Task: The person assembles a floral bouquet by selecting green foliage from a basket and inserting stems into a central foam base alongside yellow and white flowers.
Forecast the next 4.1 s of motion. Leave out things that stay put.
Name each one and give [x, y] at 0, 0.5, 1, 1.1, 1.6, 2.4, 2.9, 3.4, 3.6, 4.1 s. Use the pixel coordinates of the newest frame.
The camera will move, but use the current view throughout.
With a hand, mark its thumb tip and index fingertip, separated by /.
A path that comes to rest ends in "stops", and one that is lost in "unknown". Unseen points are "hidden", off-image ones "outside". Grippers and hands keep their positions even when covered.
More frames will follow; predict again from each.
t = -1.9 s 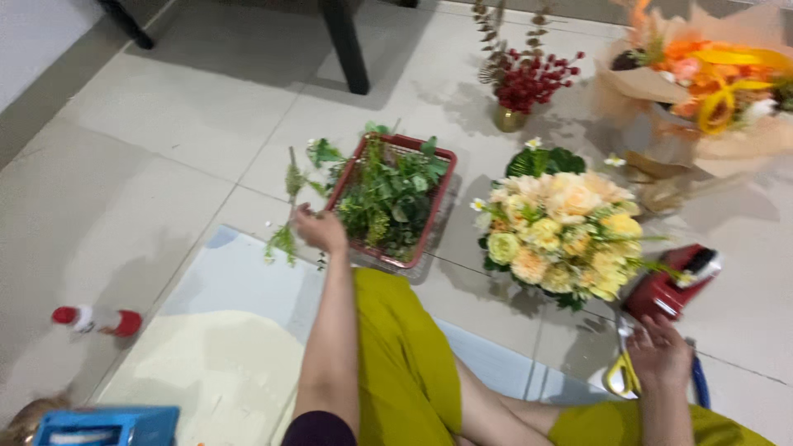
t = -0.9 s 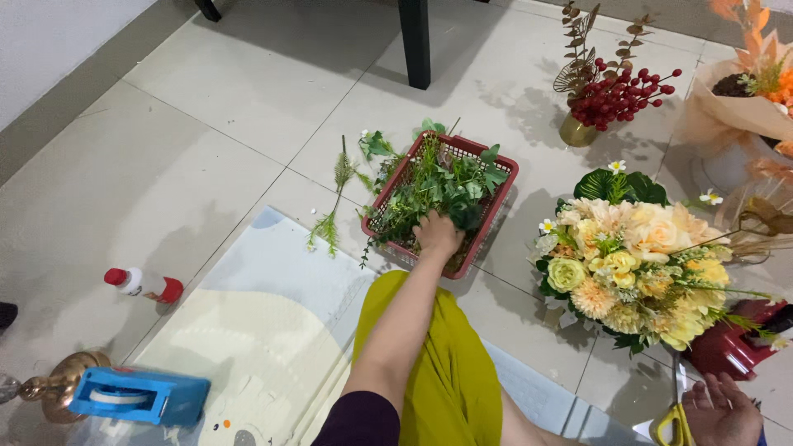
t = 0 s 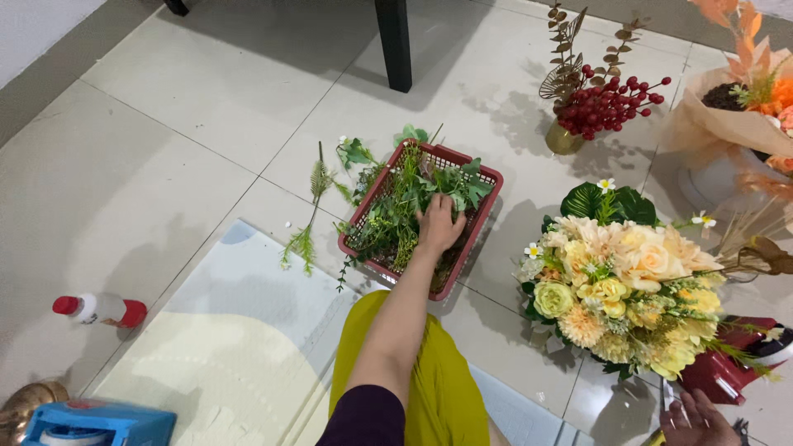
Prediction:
green sprig with small white flower: hidden hidden hidden hidden [430, 177] [473, 253] [577, 392] [589, 393] [581, 363] [456, 249]
left hand: [463, 214]/[453, 203] [463, 212]/[452, 203] [458, 211]/[446, 196] [457, 208]/[444, 201] [439, 182]/[435, 172] [444, 207]/[459, 230] [577, 353]/[565, 370] [616, 409]/[617, 402] [602, 386]/[608, 382] [484, 255]/[444, 248]
right hand: [698, 403]/[696, 395] [696, 404]/[695, 395] [691, 406]/[690, 391] [691, 405]/[689, 392] [689, 395]/[682, 387] [668, 391]/[660, 374] [575, 418]/[566, 413] [596, 406]/[589, 400] [593, 401]/[585, 388] [626, 376]/[633, 348]

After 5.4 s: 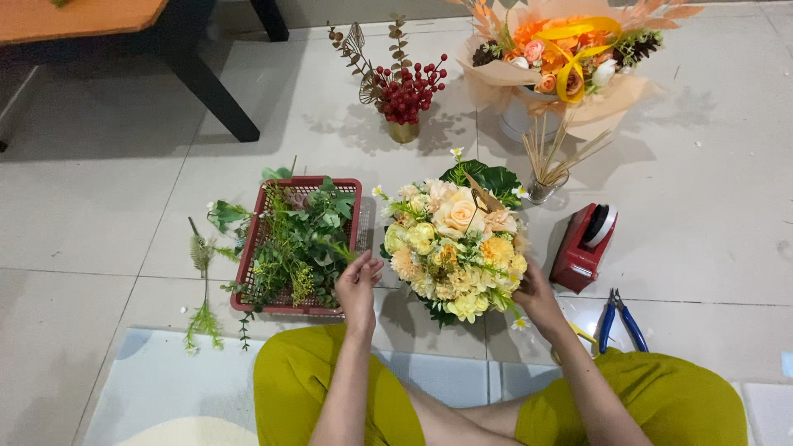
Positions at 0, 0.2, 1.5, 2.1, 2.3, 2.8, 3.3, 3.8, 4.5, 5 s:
green sprig with small white flower: [343, 254] [357, 259] [321, 243] [322, 228] [326, 225] [323, 232] [349, 252] [404, 282] [435, 280] [438, 282]
thin wooden skewer: hidden hidden hidden [550, 174] [548, 172] [599, 161] [580, 274] [476, 309] [483, 308] [484, 307]
left hand: [366, 268]/[369, 252] [390, 272]/[389, 261] [352, 239]/[296, 244] [357, 238]/[292, 242] [360, 235]/[295, 238] [372, 232]/[356, 243] [394, 252]/[391, 252] [453, 301]/[449, 294] [471, 304]/[463, 288] [473, 304]/[464, 292]
right hand: [513, 299]/[514, 252] [522, 286]/[546, 234] [579, 177]/[572, 171] [541, 181]/[539, 178] [537, 181]/[540, 181] [631, 148]/[634, 149] [593, 231]/[591, 229] [483, 327]/[481, 316] [485, 319]/[483, 313] [487, 318]/[486, 315]

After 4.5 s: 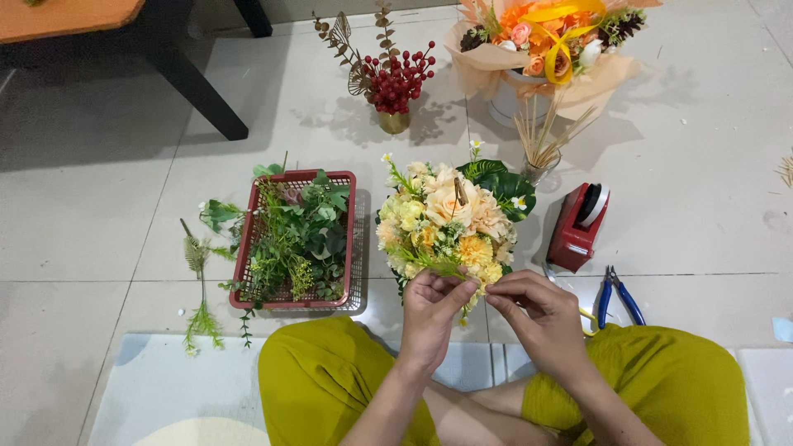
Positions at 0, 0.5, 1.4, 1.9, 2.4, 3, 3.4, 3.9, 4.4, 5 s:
green sprig with small white flower: [436, 264] [440, 266] [460, 265] [552, 263] [626, 249] [606, 269] [564, 273] [536, 260] [530, 255] [519, 255]
thin wooden skewer: [486, 289] [487, 288] [490, 301] [508, 311] [543, 253] [534, 261] [514, 261] [501, 253] hidden hidden
left hand: [474, 286]/[465, 271] [475, 285]/[466, 274] [484, 300]/[477, 289] [492, 326]/[491, 268] [368, 248]/[366, 239] [356, 248]/[357, 240] [358, 248]/[358, 241] [368, 250]/[368, 244] [356, 235]/[374, 239] [359, 221]/[382, 236]
right hand: [489, 299]/[486, 294] [491, 297]/[489, 295] [483, 309]/[486, 302] [523, 301]/[519, 297] [560, 255]/[566, 249] [551, 264]/[551, 260] [525, 269]/[523, 266] [504, 254]/[501, 247] stops

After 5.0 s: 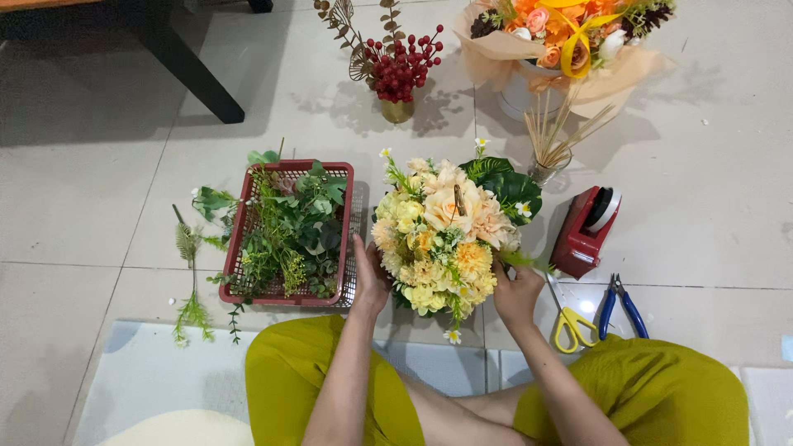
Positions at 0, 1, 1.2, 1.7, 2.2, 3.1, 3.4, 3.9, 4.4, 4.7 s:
yellow and peach flower bouquet: [447, 235] [447, 235] [447, 235] [447, 235] [447, 235] [447, 235] [447, 235] [447, 235] [462, 238] [467, 240]
green sprig with small white flower: [520, 260] [520, 260] [520, 262] [512, 266] [511, 266] [510, 271] [516, 269] [565, 247] stops
left hand: [351, 222]/[376, 234] [343, 238]/[370, 235] [336, 241]/[362, 230] [341, 245]/[369, 234] [342, 245]/[368, 237] [339, 245]/[369, 236] [336, 245]/[363, 235] [344, 233]/[367, 229] [346, 231]/[371, 225] [352, 235]/[389, 234]
right hand: [500, 258]/[500, 246] [498, 265]/[499, 260] [507, 269]/[508, 261] [497, 265]/[504, 256] [523, 287]/[513, 256] [499, 280]/[506, 274] [515, 280]/[516, 290] [552, 271]/[516, 276] [566, 286]/[539, 278] [561, 271]/[530, 261]

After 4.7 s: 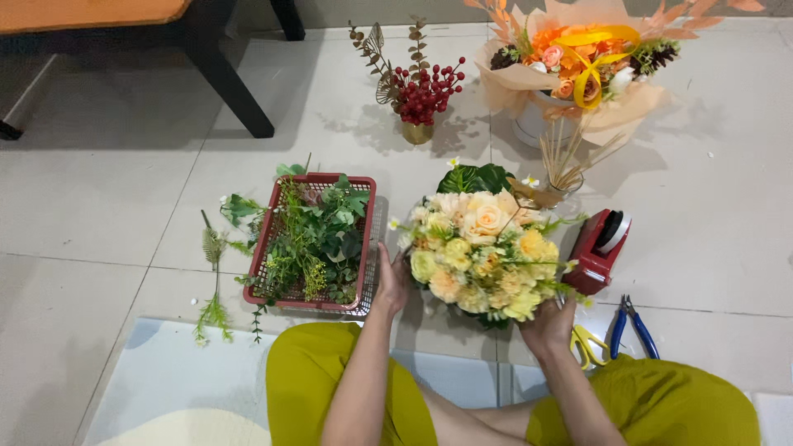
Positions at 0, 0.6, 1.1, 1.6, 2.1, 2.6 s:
left hand: [376, 240]/[408, 242] [382, 240]/[417, 242] [365, 252]/[393, 253] [339, 268]/[359, 263] [267, 282]/[260, 283] [328, 282]/[319, 268]
right hand: [574, 283]/[544, 274] [574, 275]/[543, 266] [587, 287]/[562, 274] [640, 302]/[610, 296] [614, 301]/[597, 295] [614, 300]/[598, 295]

